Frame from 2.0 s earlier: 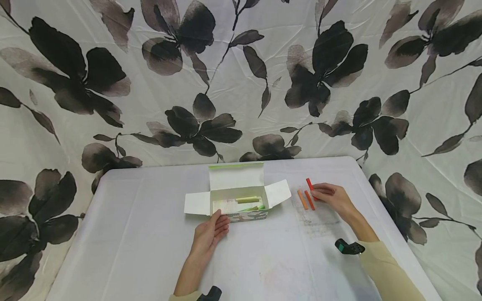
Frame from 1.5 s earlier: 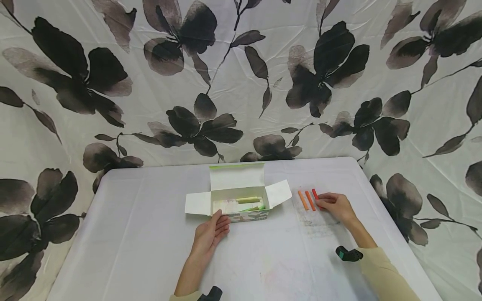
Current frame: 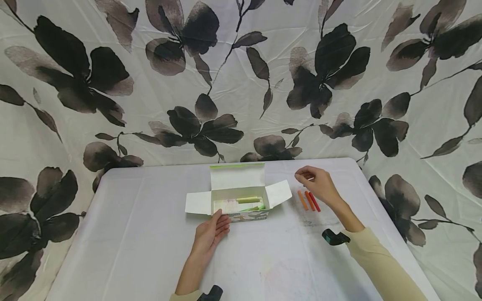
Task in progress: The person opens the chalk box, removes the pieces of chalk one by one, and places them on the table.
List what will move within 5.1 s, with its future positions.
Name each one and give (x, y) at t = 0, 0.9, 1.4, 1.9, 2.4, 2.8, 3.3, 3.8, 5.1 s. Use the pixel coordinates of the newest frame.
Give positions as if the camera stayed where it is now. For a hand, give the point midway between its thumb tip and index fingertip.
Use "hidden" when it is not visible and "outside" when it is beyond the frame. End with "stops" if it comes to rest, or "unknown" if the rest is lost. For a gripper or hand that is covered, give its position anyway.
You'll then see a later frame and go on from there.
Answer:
green chalk stick: (252, 209) (252, 209) (252, 209) hidden hidden hidden (245, 205) (257, 192) (311, 185)
right hand: (288, 175) (250, 188) (239, 201) (234, 212) (233, 216) (231, 213) (234, 204) (246, 189) (302, 179)

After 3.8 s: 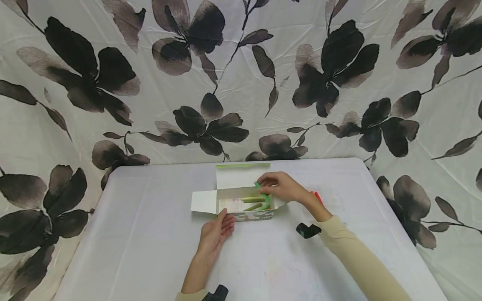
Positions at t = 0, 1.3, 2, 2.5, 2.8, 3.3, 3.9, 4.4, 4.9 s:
green chalk stick: (262, 191) (317, 184) (329, 199) stops
right hand: (251, 187) (307, 178) (318, 192) (317, 195) (318, 191) (308, 178) (281, 175) (263, 183) (243, 198)

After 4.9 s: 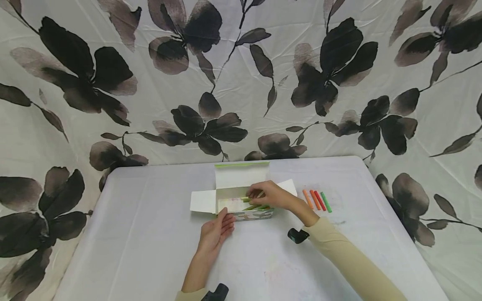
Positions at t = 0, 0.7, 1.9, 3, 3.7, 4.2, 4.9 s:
olive chalk stick: (252, 207) hidden (251, 203) (293, 187) (321, 194) (332, 202) (333, 206)
right hand: (241, 199) (234, 209) (239, 200) (280, 174) (309, 181) (320, 190) (319, 195)

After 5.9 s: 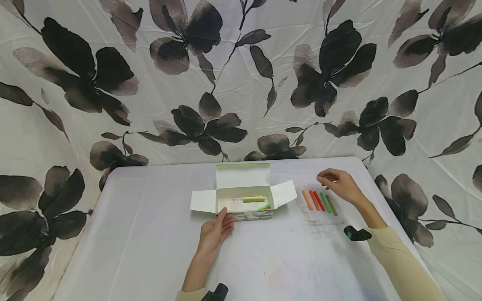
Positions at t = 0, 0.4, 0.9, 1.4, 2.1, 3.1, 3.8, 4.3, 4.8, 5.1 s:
yellow-olive chalk stick: (253, 200) (253, 200) (253, 200) (253, 200) (253, 200) (251, 202) (251, 201) (259, 192) (273, 188) (286, 189)
right hand: (310, 178) (298, 174) (275, 176) (254, 187) (245, 200) (245, 205) (242, 204) (249, 190) (264, 185) (277, 186)

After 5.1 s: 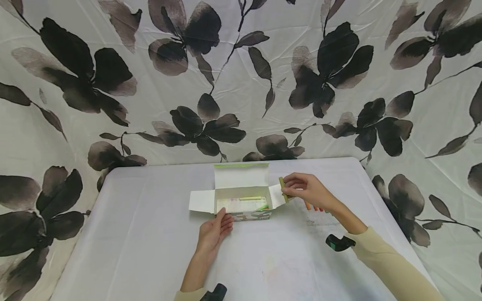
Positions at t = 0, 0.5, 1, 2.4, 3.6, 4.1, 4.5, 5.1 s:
yellow-olive chalk stick: (284, 190) (300, 198) (308, 211) (308, 226) stops
right hand: (276, 186) (292, 194) (301, 206) (300, 217) (283, 185) (265, 189) (253, 197) (246, 206)

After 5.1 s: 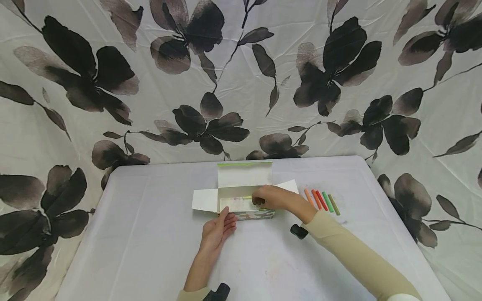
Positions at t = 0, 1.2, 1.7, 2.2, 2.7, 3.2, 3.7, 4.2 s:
light green chalk stick: hidden (256, 205) (259, 194) (276, 190) (296, 191) (314, 201) (319, 216) (322, 224)
right hand: (250, 205) (252, 205) (252, 196) (267, 192) (287, 192) (305, 200) (311, 214) (312, 222)

